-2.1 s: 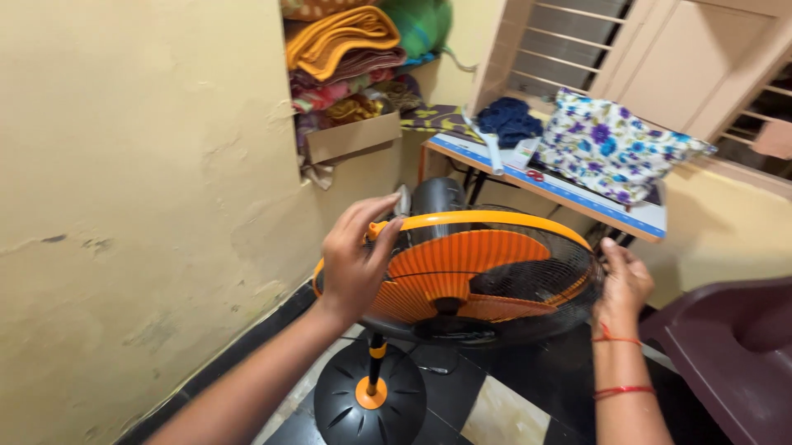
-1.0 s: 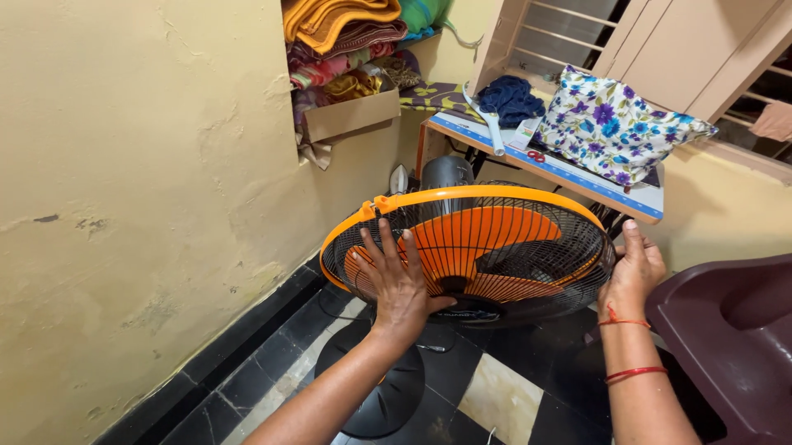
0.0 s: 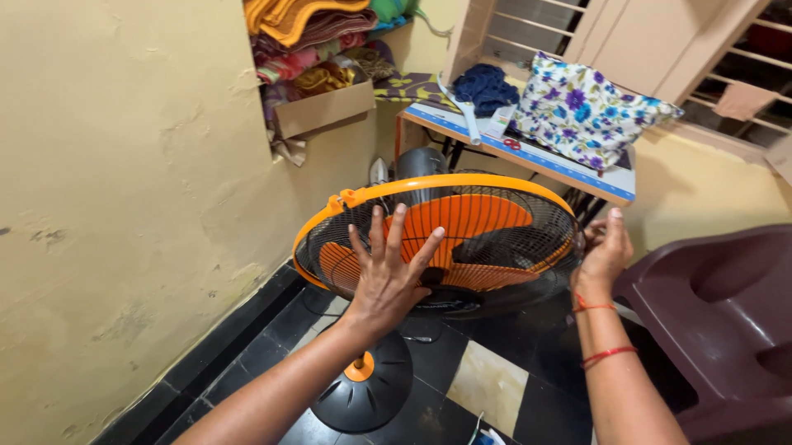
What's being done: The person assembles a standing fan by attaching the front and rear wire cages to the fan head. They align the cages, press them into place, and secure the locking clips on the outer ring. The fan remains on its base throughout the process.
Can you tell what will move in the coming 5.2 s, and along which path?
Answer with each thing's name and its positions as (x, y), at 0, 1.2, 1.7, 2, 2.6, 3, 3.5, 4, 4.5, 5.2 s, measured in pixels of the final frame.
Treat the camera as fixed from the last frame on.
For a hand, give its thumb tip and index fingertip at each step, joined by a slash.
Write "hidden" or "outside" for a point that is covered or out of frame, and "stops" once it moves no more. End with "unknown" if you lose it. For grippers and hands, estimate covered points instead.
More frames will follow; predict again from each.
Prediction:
black wire front fan cage: (439, 262) (436, 266) (445, 261) (443, 256) (433, 254) (434, 263) (426, 268) (430, 265) (427, 263) (419, 263)
orange fan locking ring: (437, 235) (434, 236) (442, 229) (442, 229) (431, 232) (431, 232) (402, 234) (402, 224) (402, 230) (399, 231)
left hand: (431, 294)/(439, 230) (439, 281)/(493, 269) (428, 275)/(487, 261) (436, 276)/(487, 258) (446, 286)/(483, 261) (394, 224)/(380, 164) (375, 218)/(379, 187) (373, 244)/(363, 190) (411, 230)/(416, 200) (421, 210)/(417, 201)
right hand: (618, 211)/(597, 226) (598, 211)/(585, 229) (588, 218)/(591, 220) (461, 299)/(501, 297) (484, 306)/(464, 270) (497, 306)/(470, 277) (491, 311)/(457, 292) (497, 307)/(460, 289) (493, 307)/(456, 286) (489, 308)/(455, 281)

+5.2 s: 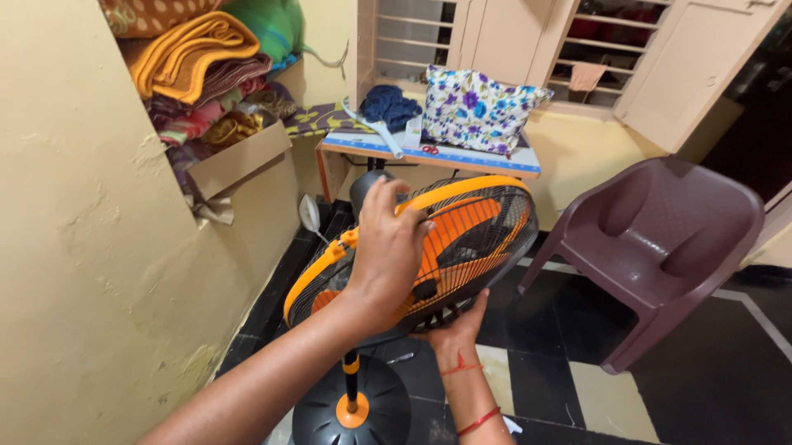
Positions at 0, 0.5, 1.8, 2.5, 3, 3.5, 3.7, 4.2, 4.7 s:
black wire front fan cage: (421, 274) (422, 280) (429, 270) (439, 266) (434, 270) (438, 270) (438, 270) (439, 264) (436, 262)
orange fan locking ring: (408, 250) (407, 254) (420, 241) (432, 234) (434, 238) (434, 240) (435, 241) (435, 233) (424, 236)
standing fan with orange blades: (418, 279) (419, 283) (425, 267) (435, 271) (434, 274) (435, 275) (434, 276) (435, 272) (428, 273)
left hand: (425, 224)/(418, 217) (422, 214)/(418, 214) (460, 247)/(443, 192) (431, 208)/(418, 192) (429, 215)/(411, 200) (428, 219)/(412, 214) (423, 227)/(411, 209) (389, 262)/(359, 212) (374, 277)/(353, 268)
right hand: (488, 294)/(446, 281) (488, 294)/(455, 280) (488, 276)/(459, 244) (487, 277)/(453, 261) (486, 276)/(454, 256) (490, 274)/(453, 257) (487, 274)/(454, 257) (491, 267)/(459, 245) (482, 256)/(451, 236)

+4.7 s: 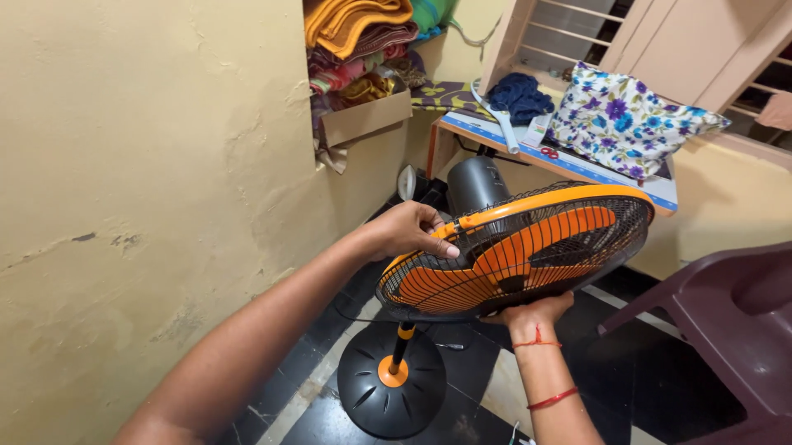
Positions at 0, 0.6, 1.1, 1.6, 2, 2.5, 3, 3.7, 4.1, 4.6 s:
black wire front fan cage: (517, 266) (511, 271) (517, 268) (524, 271) (531, 269) (531, 271) (540, 272) (546, 325) (505, 389) (485, 380)
orange fan locking ring: (515, 235) (508, 239) (515, 235) (523, 236) (528, 235) (531, 240) (535, 245) (536, 260) (538, 260) (542, 268)
left hand: (453, 257)/(436, 242) (451, 259)/(437, 239) (456, 258)/(441, 227) (463, 268)/(442, 247) (475, 269)/(447, 235) (481, 280)/(457, 262) (486, 291)/(463, 265) (498, 303)/(496, 305) (505, 333)/(498, 331) (491, 332)/(483, 329)
right hand: (569, 277)/(541, 247) (569, 284)/(528, 259) (577, 293)/(532, 267) (574, 293)/(527, 267) (580, 291)/(532, 263) (580, 289)/(531, 261) (585, 286)/(537, 260) (621, 277)/(606, 257) (488, 238)/(475, 219) (500, 233)/(489, 225)

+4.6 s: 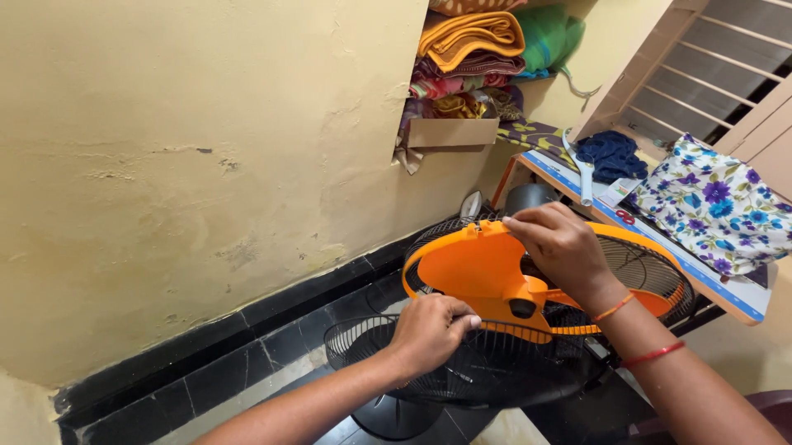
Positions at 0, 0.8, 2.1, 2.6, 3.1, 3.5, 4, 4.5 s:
black wire front fan cage: (458, 361) (391, 350) (377, 320) (383, 317) (382, 314) (396, 313) (398, 315) (402, 319)
orange fan locking ring: (544, 277) (549, 305) (547, 286) (546, 311) (545, 285) (556, 284) (555, 286) (545, 283)
left hand: (478, 320)/(472, 318) (436, 275)/(428, 268) (426, 263)/(425, 243) (426, 259)/(427, 241) (427, 249)/(427, 234) (430, 240)/(428, 235) (428, 233)/(419, 234) (419, 232)/(413, 234)
right hand: (515, 233)/(506, 221) (525, 238)/(516, 223) (535, 248)/(514, 232) (600, 258)/(592, 240) (632, 241)/(627, 222) (636, 247)/(636, 230) (657, 263)/(665, 239) (669, 266)/(668, 244)

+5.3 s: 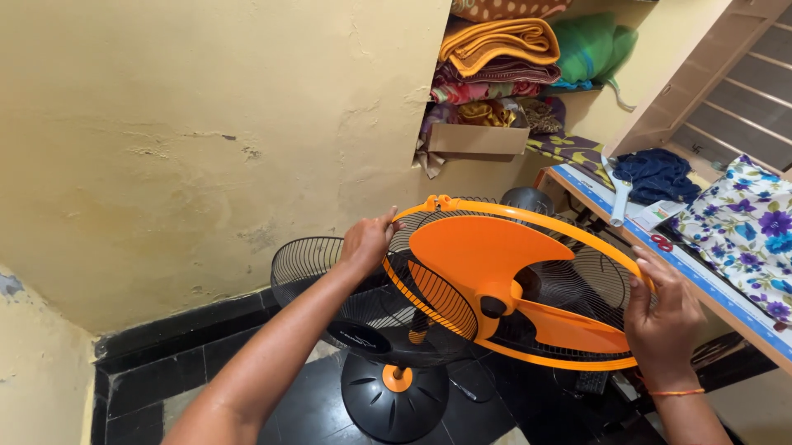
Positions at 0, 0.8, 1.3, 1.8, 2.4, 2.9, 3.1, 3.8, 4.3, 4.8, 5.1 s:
black wire front fan cage: (374, 300) (371, 295) (371, 290) (365, 283) (368, 274) (380, 277) (378, 277) (370, 274) (374, 279) (370, 283) (373, 286)
left hand: (402, 225)/(398, 210) (395, 218)/(395, 213) (399, 215)/(399, 215) (403, 215)/(401, 214) (418, 210)/(417, 200) (423, 211)/(425, 203) (424, 208)/(425, 201) (422, 209)/(425, 199) (424, 214)/(425, 205) (423, 214)/(423, 205) (418, 213)/(418, 205)
right hand: (632, 272)/(641, 270) (641, 275)/(643, 264) (640, 275)/(649, 260) (644, 278)/(653, 269) (663, 302)/(669, 295) (665, 309)/(673, 301) (650, 301)/(679, 293) (576, 240)/(588, 216) (583, 233)/(579, 219) (577, 233)/(579, 215) (542, 227)/(552, 202)

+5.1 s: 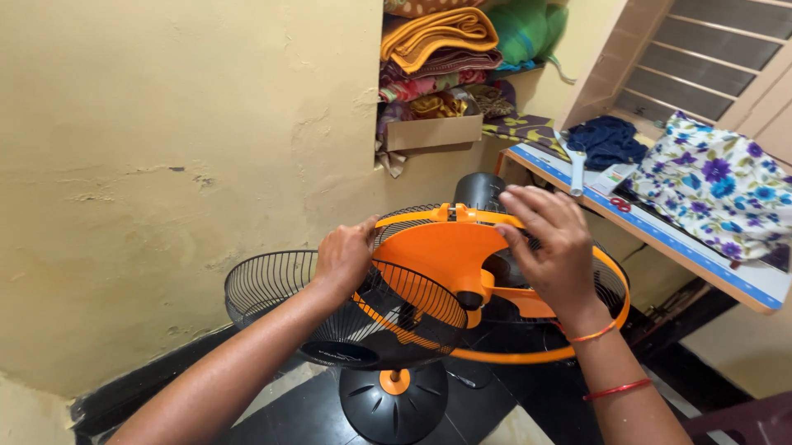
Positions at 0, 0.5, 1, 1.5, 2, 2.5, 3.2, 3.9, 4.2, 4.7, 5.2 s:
black wire front fan cage: (346, 310) (359, 310) (370, 315) (364, 310) (347, 304) (349, 311) (339, 310) (345, 309) (345, 303) stops
left hand: (380, 228)/(378, 220) (384, 236)/(380, 201) (390, 230)/(396, 216) (390, 233)/(393, 217) (379, 239)/(390, 214) (378, 237)/(385, 215) (376, 237)/(384, 213) (391, 205)/(393, 215) (390, 205)/(392, 222) stops
right hand: (500, 227)/(505, 201) (488, 217)/(490, 209) (493, 220)/(489, 211) (493, 220)/(489, 211) (492, 223)/(489, 213) (492, 224)/(485, 212) (525, 228)/(525, 217) (539, 214)/(556, 198) (537, 227)/(542, 218) (535, 237)/(555, 214) (521, 270)/(536, 260)

